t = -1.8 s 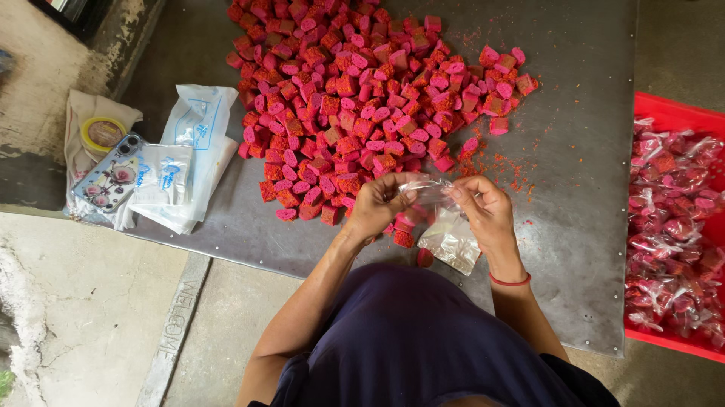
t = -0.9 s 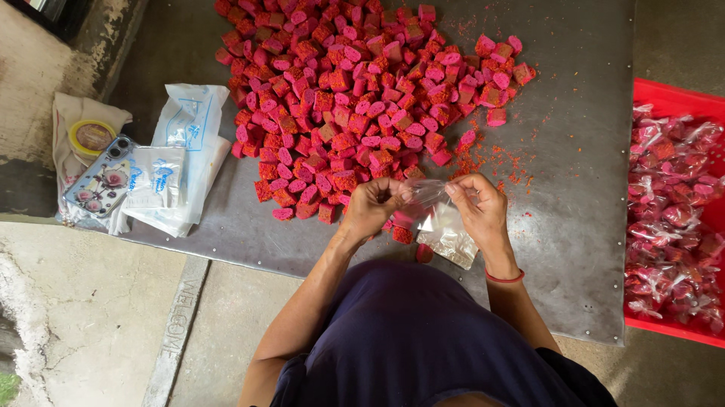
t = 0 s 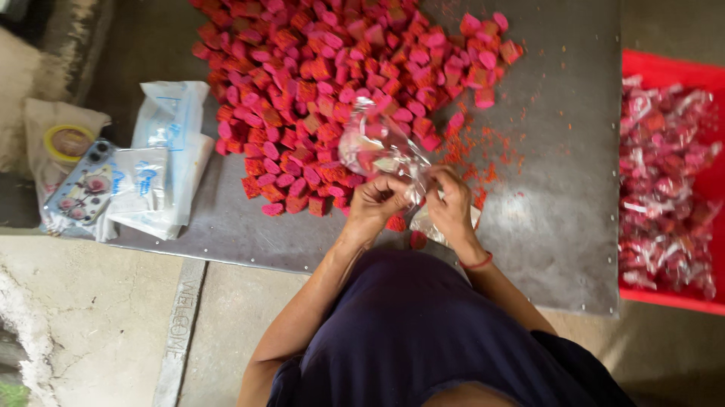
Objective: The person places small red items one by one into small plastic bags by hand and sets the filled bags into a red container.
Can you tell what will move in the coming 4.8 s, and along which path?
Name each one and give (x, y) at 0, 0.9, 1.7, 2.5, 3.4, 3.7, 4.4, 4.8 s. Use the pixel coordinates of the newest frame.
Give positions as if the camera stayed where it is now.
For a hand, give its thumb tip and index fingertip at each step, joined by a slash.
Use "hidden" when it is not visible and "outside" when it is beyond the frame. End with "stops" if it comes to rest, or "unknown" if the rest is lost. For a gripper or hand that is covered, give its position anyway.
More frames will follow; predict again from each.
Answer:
small clear plastic bag: (383, 150) (359, 171) (304, 187) (327, 174) (332, 176) (330, 174) (356, 82) (370, 109)
handful of red pieces: hidden hidden (461, 87) (470, 100) (467, 125) (467, 123) (428, 128) (416, 124)
left hand: (410, 193)/(411, 193) (396, 186)/(396, 190) (327, 200)/(326, 179) (344, 193)/(338, 163) (343, 195)/(336, 167) (353, 194)/(342, 163) (391, 118)/(402, 70) (400, 147)/(394, 98)
right hand: (430, 177)/(422, 171) (408, 185)/(404, 183) (451, 106)/(469, 54) (460, 105)/(463, 93) (461, 132)/(467, 115) (467, 129)/(467, 112) (431, 88)/(415, 99) (419, 101)/(405, 105)

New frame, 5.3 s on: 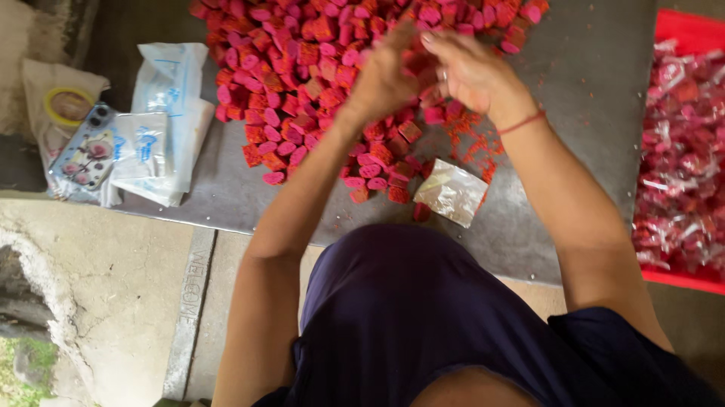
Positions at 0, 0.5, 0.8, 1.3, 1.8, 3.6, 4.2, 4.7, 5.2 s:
small clear plastic bag: (417, 62) (424, 33) (426, 37) outside (389, 86) hidden hidden hidden hidden
small clear plastic bag: hidden hidden hidden hidden hidden hidden (460, 129) (475, 89) (450, 103)
stack of flat plastic bags: (451, 192) (451, 192) (451, 192) (451, 192) (451, 192) (474, 198) (451, 190) stops
handful of red pieces: (424, 66) (428, 54) (421, 60) outside (389, 90) hidden hidden hidden hidden
left hand: (428, 72)/(423, 32) (412, 23)/(389, 1) (423, 12)/(400, 0) outside (391, 50)/(403, 74) (464, 186)/(473, 169) (427, 114)/(445, 118) (410, 127)/(417, 107) (423, 136)/(422, 120)
right hand: (428, 44)/(418, 42) (443, 34)/(446, 37) (466, 16)/(468, 31) outside (409, 97)/(408, 94) outside/(724, 123) (479, 121)/(473, 116) (485, 101)/(474, 96) (442, 130)/(438, 126)

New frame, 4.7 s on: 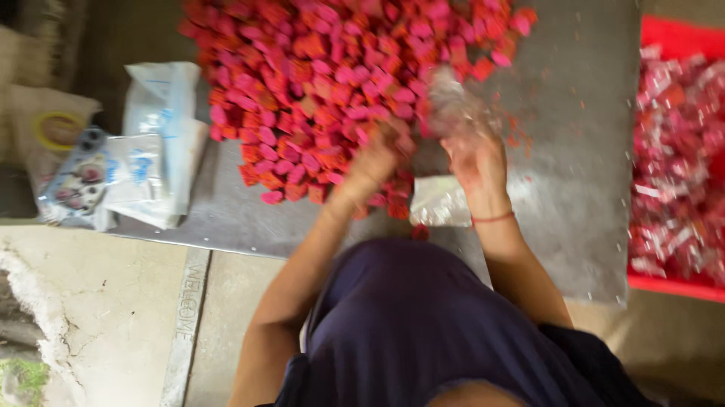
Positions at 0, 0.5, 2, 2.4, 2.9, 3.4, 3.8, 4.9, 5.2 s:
small clear plastic bag: (459, 107) (436, 120) (409, 180) (406, 179) (408, 192) (403, 185) (402, 178) (397, 174) (375, 188)
left hand: (397, 144)/(404, 124) (410, 152)/(409, 136) (399, 168)/(399, 157) (394, 167)/(397, 164) (407, 179)/(410, 178) (403, 177)/(403, 177) (404, 181)/(408, 179) (389, 170)/(388, 167) (397, 181)/(395, 180)
right hand: (468, 119)/(459, 114) (429, 146)/(425, 142) (420, 165)/(414, 158) (408, 170)/(422, 158) (416, 176)/(414, 154) (415, 169)/(424, 167) (413, 174)/(416, 148) (416, 167)/(427, 158) (404, 179)/(407, 171)

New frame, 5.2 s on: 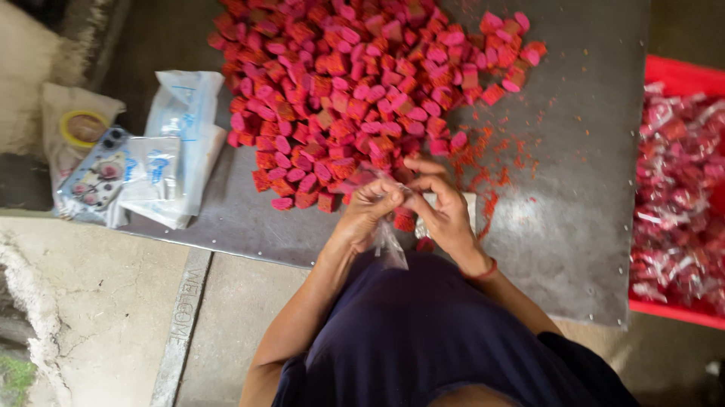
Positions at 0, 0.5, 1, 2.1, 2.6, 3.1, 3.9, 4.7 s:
small clear plastic bag: (379, 203) (342, 182) (359, 184) (347, 161) (382, 154) (414, 107) (448, 46) (432, 145)
handful of red pieces: hidden (445, 145) (441, 139) (421, 178) (410, 158) (410, 96) (444, 63) (435, 155)
left hand: (400, 197)/(399, 197) (358, 186)/(361, 179) (355, 191)/(356, 172) (393, 179)/(397, 133) (398, 173)/(403, 128) (419, 115)/(415, 71) (426, 28)/(405, 30) (424, 134)/(423, 120)
right hand: (408, 196)/(412, 188) (437, 161)/(457, 128) (434, 142)/(439, 123) (431, 159)/(408, 146) (428, 161)/(409, 137) (441, 129)/(454, 125) (498, 36)/(490, 43) (435, 111)/(428, 109)

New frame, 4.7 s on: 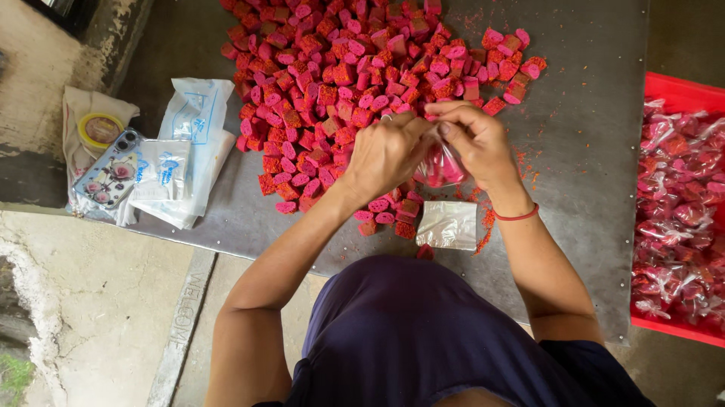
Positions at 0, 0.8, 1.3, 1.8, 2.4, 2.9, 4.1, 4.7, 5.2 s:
small clear plastic bag: (437, 158) (440, 171) (691, 178) hidden hidden hidden hidden hidden hidden
small clear plastic bag: hidden hidden (395, 208) (420, 200) (434, 170) (423, 155) (373, 182) (359, 200) (352, 197)
handful of red pieces: (439, 168) (437, 176) (685, 180) hidden hidden hidden hidden hidden hidden
handful of red pieces: hidden hidden hidden hidden hidden hidden (509, 84) (501, 140) (493, 141)
left hand: (430, 147)/(429, 134) (436, 147)/(438, 143) (415, 180)/(415, 163) (427, 175)/(433, 151) (405, 156)/(409, 149) (410, 177)/(408, 176) (398, 199)/(405, 183) (383, 213)/(383, 186) (375, 212)/(371, 188)
right hand: (441, 126)/(434, 123) (468, 174)/(464, 168) (718, 190)/(706, 188) (655, 128)/(656, 126) (475, 170)/(467, 171) (420, 190)/(427, 185) (504, 78)/(518, 77) (485, 142)/(502, 128) (484, 149)/(495, 133)

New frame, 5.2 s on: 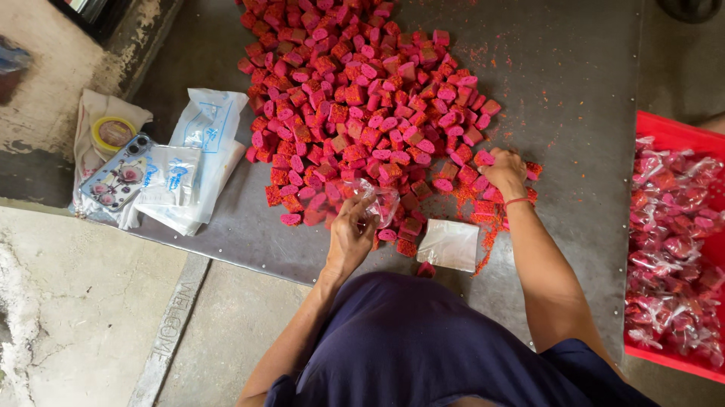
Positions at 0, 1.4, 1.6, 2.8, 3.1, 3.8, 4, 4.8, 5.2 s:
small clear plastic bag: (353, 203) (417, 132) (419, 140) (452, 117) (431, 109) (450, 151) (426, 91) (416, 124) (446, 174)
small clear plastic bag: (381, 203) (471, 193) (471, 193) (471, 193) (471, 193) (471, 193) (471, 193) (471, 193) hidden
handful of red pieces: (487, 159) (469, 164) (456, 160) (449, 117) (431, 100) (455, 163) (424, 94) (410, 126) (445, 179)
left hand: (375, 218)/(373, 196) (432, 162)/(448, 123) (430, 168)/(438, 127) (443, 122)/(467, 81) (420, 115)/(433, 80) (427, 109)/(423, 107) (410, 98)/(413, 113) (422, 113)/(424, 114) (438, 153)/(442, 153)
right hand: (478, 166)/(489, 152) (483, 155)/(463, 139) (469, 158)/(454, 139) (434, 148)/(430, 111) (435, 140)/(436, 126) (478, 123)/(477, 119) (443, 126)/(442, 124) (431, 132)/(424, 121) (456, 155)/(455, 148)

